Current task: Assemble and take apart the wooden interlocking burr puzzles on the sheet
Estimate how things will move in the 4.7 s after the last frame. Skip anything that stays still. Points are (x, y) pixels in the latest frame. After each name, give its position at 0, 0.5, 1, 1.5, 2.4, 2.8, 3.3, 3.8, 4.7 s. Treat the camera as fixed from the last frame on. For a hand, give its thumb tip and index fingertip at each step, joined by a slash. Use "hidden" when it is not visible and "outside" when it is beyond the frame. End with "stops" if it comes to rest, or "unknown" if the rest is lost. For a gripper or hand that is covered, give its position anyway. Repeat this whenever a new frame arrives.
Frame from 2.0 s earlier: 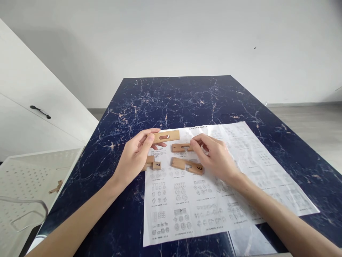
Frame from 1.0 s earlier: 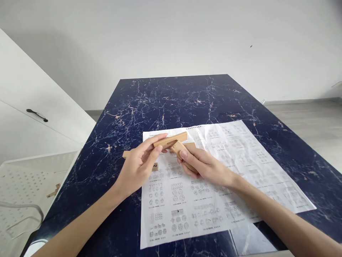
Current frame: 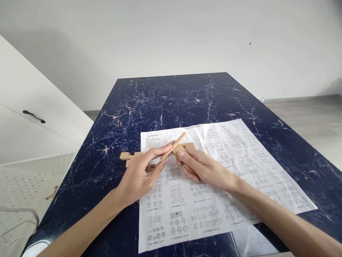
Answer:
flat slotted wooden piece marked 1: (174, 146) (173, 148) (159, 138) (163, 141) (173, 149) (172, 150) (169, 145) (168, 146) (179, 162)
flat slotted wooden piece marked 2: (181, 152) (180, 154) (171, 150) (174, 152) (166, 148) (168, 149) (170, 152) (170, 154) (175, 163)
left hand: (170, 162)/(173, 147) (168, 164)/(174, 148) (157, 150)/(163, 130) (158, 155)/(168, 134) (171, 165)/(178, 142) (167, 162)/(170, 137) (164, 158)/(167, 138) (164, 157)/(167, 141) (168, 192)/(175, 146)
right hand: (178, 152)/(181, 167) (177, 153)/(180, 167) (175, 156)/(182, 168) (177, 158)/(184, 171) (173, 156)/(183, 170) (172, 158)/(177, 170) (171, 158)/(176, 169) (169, 161)/(174, 170) (185, 158)/(187, 171)

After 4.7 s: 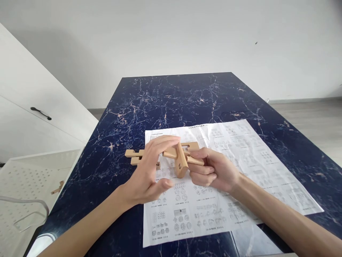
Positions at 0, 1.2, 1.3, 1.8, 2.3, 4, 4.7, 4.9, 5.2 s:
flat slotted wooden piece marked 1: (184, 158) (157, 157) (159, 158) (168, 178) (169, 179) hidden (176, 198) (177, 193) (182, 184)
flat slotted wooden piece marked 2: (181, 160) (147, 147) (150, 149) (164, 164) (164, 164) hidden (178, 171) (170, 164) (170, 159)
flat slotted wooden piece marked 3: (187, 146) (187, 146) (184, 147) (183, 150) (182, 151) (186, 165) (170, 180) (169, 174) (171, 168)
left hand: (175, 187)/(181, 143) (150, 132)/(153, 148) (152, 132)/(153, 149) (162, 147)/(164, 155) (164, 147)/(165, 157) unknown
right hand: (190, 155)/(192, 168) (186, 148)/(185, 140) (185, 150)/(185, 144) (183, 153)/(185, 149) (183, 150)/(191, 158) (197, 158)/(177, 153) (183, 170)/(168, 158) (180, 168)/(168, 155) (180, 162)/(174, 154)

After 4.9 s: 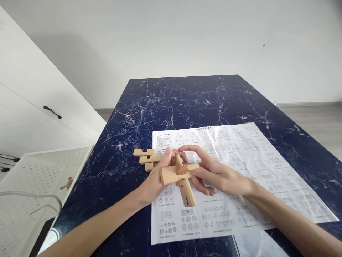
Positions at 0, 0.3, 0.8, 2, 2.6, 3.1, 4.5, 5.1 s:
flat slotted wooden piece marked 1: (186, 191) (190, 183) (207, 181) (244, 119) stops
flat slotted wooden piece marked 2: (179, 163) (179, 158) (190, 163) (244, 120) stops
flat slotted wooden piece marked 3: (180, 173) (181, 166) (192, 170) (242, 120) (245, 121) stops
notched square wooden bar marked 1: (144, 152) (144, 152) (144, 152) (144, 152) (144, 152) (147, 152) (211, 147) (206, 147)
notched square wooden bar marked 2: (150, 159) (150, 159) (150, 159) (150, 159) (150, 159) (151, 158) (214, 154) (216, 155)
notched square wooden bar marked 3: (151, 167) (151, 167) hidden hidden hidden (155, 164) (219, 160) (229, 140)
left hand: (173, 146)/(186, 165) (168, 142)/(187, 160) (189, 159)/(185, 166) (189, 163)/(191, 162) (193, 173)/(191, 176) (159, 172)/(150, 145) (214, 176)/(205, 145) (195, 154)/(194, 150)
right hand: (189, 167)/(177, 155) (189, 161)/(183, 154) (196, 154)/(195, 161) (250, 113)/(262, 120) (220, 125)/(220, 133) (197, 144)/(201, 152) (222, 162)/(217, 152) (231, 138)/(224, 143)

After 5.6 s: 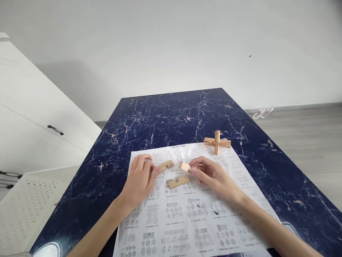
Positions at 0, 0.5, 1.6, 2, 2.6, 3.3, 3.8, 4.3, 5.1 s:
notched square wooden bar marked 1: (165, 167) (163, 173) (162, 168) (158, 170) (170, 171) (178, 180) (177, 183) (178, 187) (179, 194)
notched square wooden bar marked 3: (190, 168) (189, 169) (192, 169) (194, 170) (189, 172) (180, 181) (179, 183) (179, 185) (179, 187)
left hand: (157, 167)/(155, 173) (157, 166)/(156, 176) (163, 170)/(160, 168) (156, 163)/(162, 167) (169, 175)/(176, 166) (182, 190)/(185, 175) (182, 196)/(181, 170) (179, 195)/(181, 178) (187, 217)/(183, 179)
right hand: (189, 168)/(189, 170) (189, 168)/(189, 171) (195, 167)/(192, 163) (199, 162)/(197, 170) (191, 173)/(190, 173) (183, 185)/(186, 182) (183, 188)/(187, 184) (181, 188)/(185, 188) (183, 181)/(188, 193)

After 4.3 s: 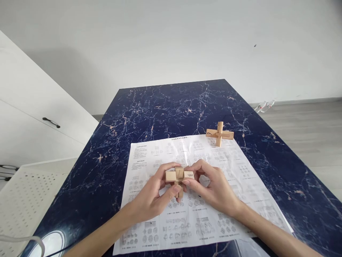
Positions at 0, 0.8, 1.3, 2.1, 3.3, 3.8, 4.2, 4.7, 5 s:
notched square wooden bar marked 1: (180, 176) (181, 184) (181, 185) (181, 185) (164, 167) (167, 167) (166, 165) (169, 167) (173, 173)
notched square wooden bar marked 2: hidden hidden hidden hidden (180, 175) (188, 161) (189, 166) (185, 169) (182, 175)
notched square wooden bar marked 3: (180, 176) (179, 177) (179, 178) (179, 177) (163, 163) (165, 163) (165, 162) (167, 163) (171, 168)
left hand: (180, 185)/(182, 169) (188, 206)/(184, 170) (189, 206)/(185, 174) (188, 206)/(187, 174) (163, 169)/(173, 163) (175, 180)/(169, 158) (173, 176)/(169, 158) (177, 181)/(169, 158) (183, 188)/(173, 160)
right hand: (182, 178)/(186, 179) (184, 171)/(189, 183) (184, 172)/(189, 192) (184, 171)/(196, 193) (183, 178)/(179, 169) (191, 160)/(190, 172) (189, 169)/(186, 163) (190, 173)/(181, 168) (190, 176)/(182, 173)

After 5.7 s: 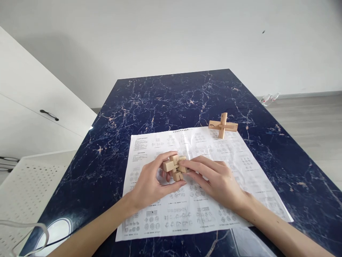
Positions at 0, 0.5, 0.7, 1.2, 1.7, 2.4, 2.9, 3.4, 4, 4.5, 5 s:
notched square wooden bar marked 1: (177, 168) (177, 168) (177, 169) (175, 169) (174, 170) (175, 170) (178, 177) (177, 172) (208, 135) (213, 137) (213, 137)
notched square wooden bar marked 2: (181, 169) (180, 170) (180, 170) (179, 170) (178, 169) (176, 170) (178, 174) (179, 185) (207, 139) (212, 135) (212, 135)
notched square wooden bar marked 3: (174, 164) (174, 165) (174, 164) (174, 166) (173, 165) (172, 166) (178, 170) (175, 177) (209, 133) (213, 137) (213, 137)
left hand: (187, 183)/(179, 155) (185, 182)/(180, 156) (185, 180)/(179, 156) (182, 182)/(178, 158) (185, 182)/(179, 159) (183, 184)/(178, 156) (186, 198)/(186, 164) (186, 198)/(184, 163) (179, 170)/(177, 150) (179, 169)/(181, 160) (179, 170)/(182, 171)
right hand: (189, 171)/(179, 165) (188, 173)/(178, 166) (187, 171)/(178, 166) (187, 171)/(177, 167) (186, 171)/(178, 166) (186, 172)/(180, 162) (188, 172)/(185, 174) (184, 171)/(194, 186) (206, 139)/(200, 146) (196, 150)/(196, 160) (188, 161)/(192, 171)

